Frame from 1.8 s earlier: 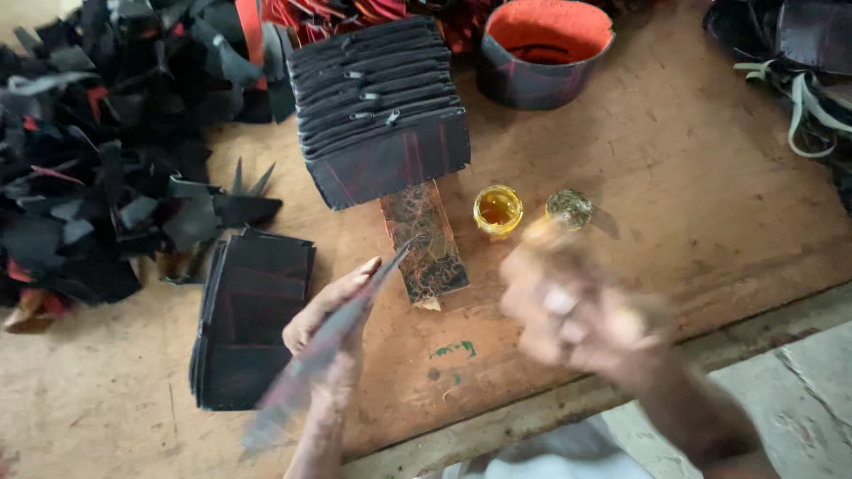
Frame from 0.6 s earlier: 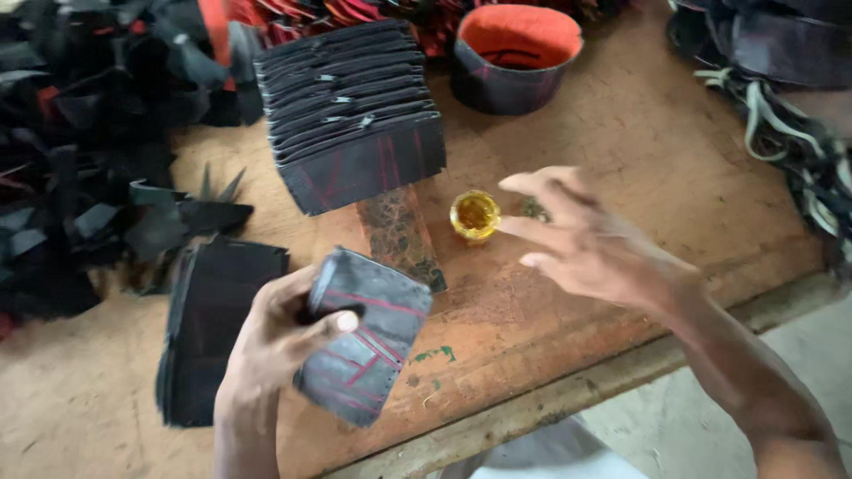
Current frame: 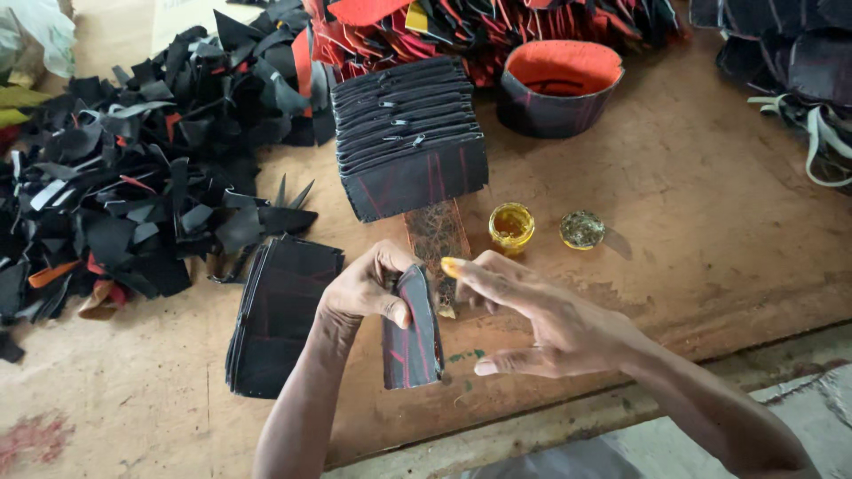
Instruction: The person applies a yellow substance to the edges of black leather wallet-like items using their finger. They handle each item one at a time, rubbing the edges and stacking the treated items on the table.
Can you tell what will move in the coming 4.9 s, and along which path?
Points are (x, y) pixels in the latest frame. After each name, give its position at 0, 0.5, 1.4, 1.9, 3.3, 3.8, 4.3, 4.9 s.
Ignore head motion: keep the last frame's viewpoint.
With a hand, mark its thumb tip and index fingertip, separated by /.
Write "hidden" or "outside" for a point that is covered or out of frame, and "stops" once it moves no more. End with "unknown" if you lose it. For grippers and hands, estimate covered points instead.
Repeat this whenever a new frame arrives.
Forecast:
black leather wallet with red stitching: (411, 329) (404, 324) (392, 315) (397, 336) (399, 314) (396, 316) (403, 327) (397, 327)
left hand: (404, 327)/(423, 306) (401, 318)/(419, 296) (391, 301)/(409, 281) (402, 327)/(427, 301) (399, 296)/(423, 268) (401, 298)/(424, 269) (424, 312)/(441, 284) (429, 314)/(446, 285)
right hand: (478, 377)/(444, 261) (468, 382)/(424, 332) (468, 345)/(418, 337) (462, 293)/(419, 260) (482, 364)/(433, 284) (468, 371)/(423, 367) (498, 286)/(444, 277) (504, 259)/(454, 277)

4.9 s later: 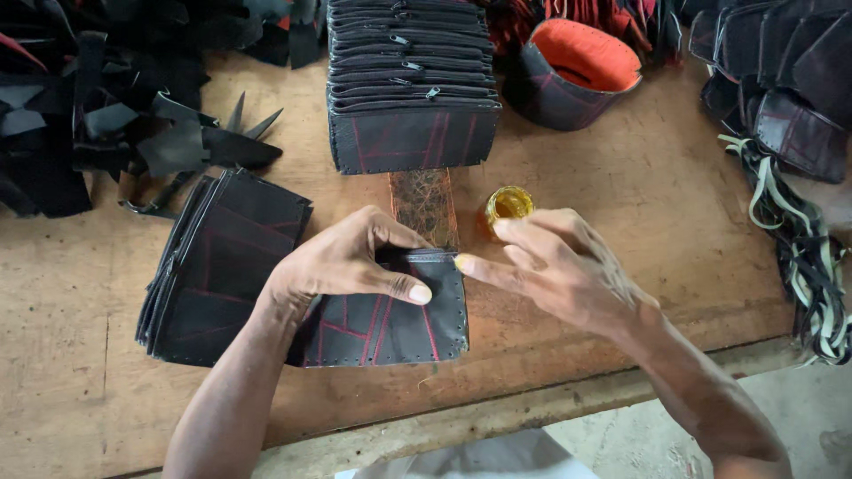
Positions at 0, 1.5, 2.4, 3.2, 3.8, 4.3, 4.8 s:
black leather wallet with red stitching: (382, 313) (372, 303) (401, 264) (393, 249) (391, 248) (392, 247) (384, 243)
left hand: (428, 304)/(444, 273) (416, 286)/(427, 252) (430, 306)/(459, 262) (425, 288)/(453, 271) (416, 303)/(451, 267) (414, 305)/(449, 261) (411, 297)/(439, 249)
right hand: (507, 255)/(464, 267) (490, 315)/(450, 256) (530, 319)/(540, 232) (510, 310)/(499, 242) (505, 294)/(485, 238) (522, 265)/(484, 240) (513, 308)/(469, 284)

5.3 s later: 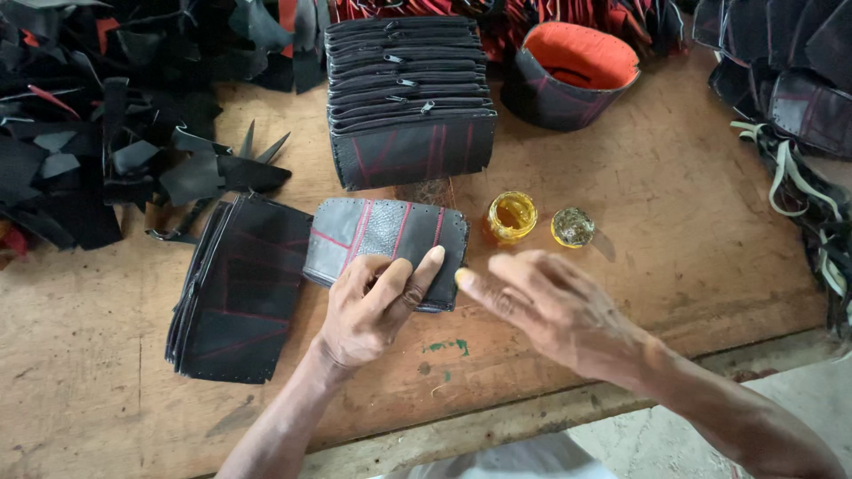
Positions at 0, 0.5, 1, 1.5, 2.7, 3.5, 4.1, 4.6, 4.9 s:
black leather wallet with red stitching: (386, 250) (383, 247) (346, 261) (395, 309) (385, 319) (373, 312) (380, 319) (368, 301) (394, 294)
left hand: (416, 296)/(435, 251) (410, 298)/(432, 250) (339, 260)/(336, 239) (378, 260)/(398, 252) (386, 296)/(399, 271) (369, 285)/(382, 274) (381, 292)/(394, 270) (367, 273)/(378, 266) (377, 299)/(388, 250)
right hand: (507, 304)/(462, 289) (511, 319)/(454, 300) (539, 275)/(527, 222) (519, 269)/(492, 220) (449, 325)/(436, 207) (438, 333)/(406, 272) (453, 238)/(425, 177) (433, 400)/(380, 350) (537, 262)/(521, 210)

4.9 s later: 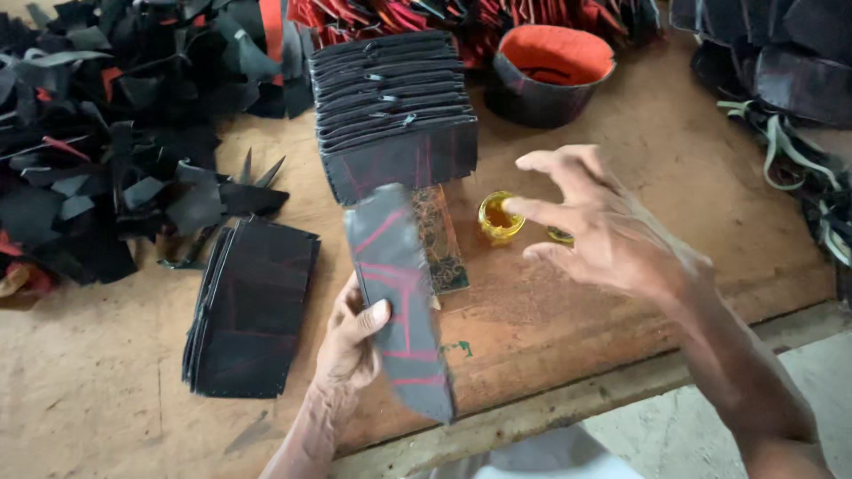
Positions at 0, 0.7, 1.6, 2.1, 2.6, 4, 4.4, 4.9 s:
black leather wallet with red stitching: (398, 303) (385, 289) (373, 273) (365, 268) (376, 268) (441, 298) stops
left hand: (381, 310)/(390, 262) (388, 304)/(393, 253) (374, 287)/(382, 246) (367, 277)/(376, 242) (377, 274)/(386, 243) (438, 301)/(421, 232) stops
right hand: (535, 260)/(513, 210) (543, 269)/(523, 228) (436, 373)/(390, 338) (446, 341)/(395, 362) (445, 348)/(393, 371) (544, 225)/(499, 209) (549, 248)/(501, 248) (539, 283)/(495, 300)

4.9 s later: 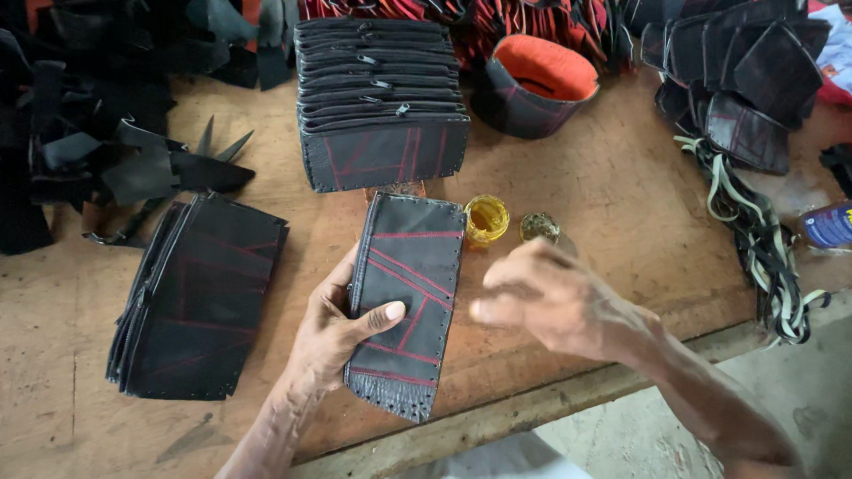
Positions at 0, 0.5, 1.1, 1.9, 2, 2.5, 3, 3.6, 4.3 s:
black leather wallet with red stitching: (406, 303) (399, 294) (385, 289) (362, 272) (361, 270) (352, 269) (332, 255) (362, 320) (380, 336)
left hand: (401, 310)/(386, 235) (396, 305)/(377, 233) (384, 297)/(361, 229) (364, 277)/(330, 222) (363, 280)/(332, 223) (353, 277)/(321, 224) (338, 283)/(329, 247) (363, 345)/(353, 322) (380, 358)/(366, 334)
right hand: (507, 298)/(468, 313) (497, 351)/(443, 353) (486, 316)/(433, 302) (475, 349)/(422, 345) (472, 340)/(425, 340) (478, 343)/(422, 354) (522, 278)/(506, 229) (519, 262)/(505, 224) (480, 348)/(469, 233)

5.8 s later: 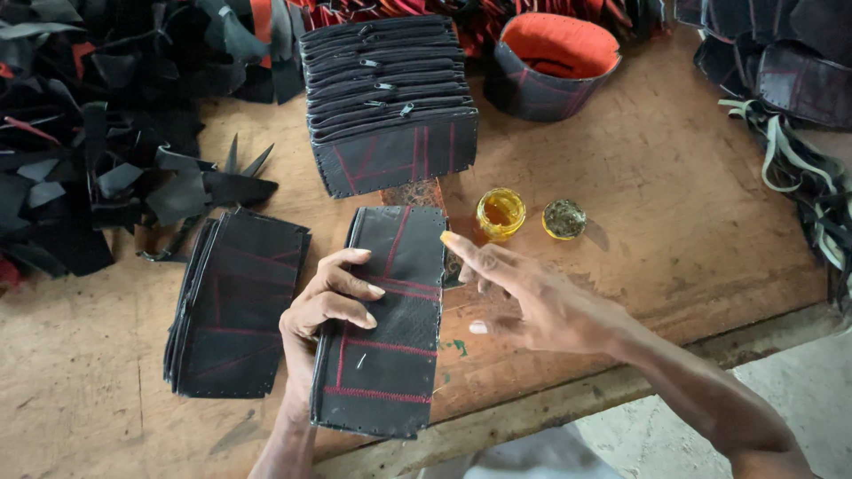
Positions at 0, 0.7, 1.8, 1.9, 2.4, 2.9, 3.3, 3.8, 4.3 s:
black leather wallet with red stitching: (382, 319) (367, 310) (346, 294) (345, 292) (343, 289) (325, 248) (304, 261) (308, 258) (278, 272)
left hand: (380, 338)/(368, 321) (367, 331)/(353, 312) (356, 317)/(334, 297) (355, 318)/(333, 298) (352, 311)/(330, 298) (307, 275)/(298, 261) (322, 298)/(304, 254) (336, 292)/(318, 251) (348, 296)/(317, 259)
right hand: (477, 336)/(453, 236) (477, 401)/(421, 350) (444, 362)/(409, 318) (441, 373)/(407, 326) (446, 380)/(411, 355) (524, 275)/(504, 222) (516, 258)/(489, 219) (547, 266)/(533, 232) (455, 326)/(446, 232)

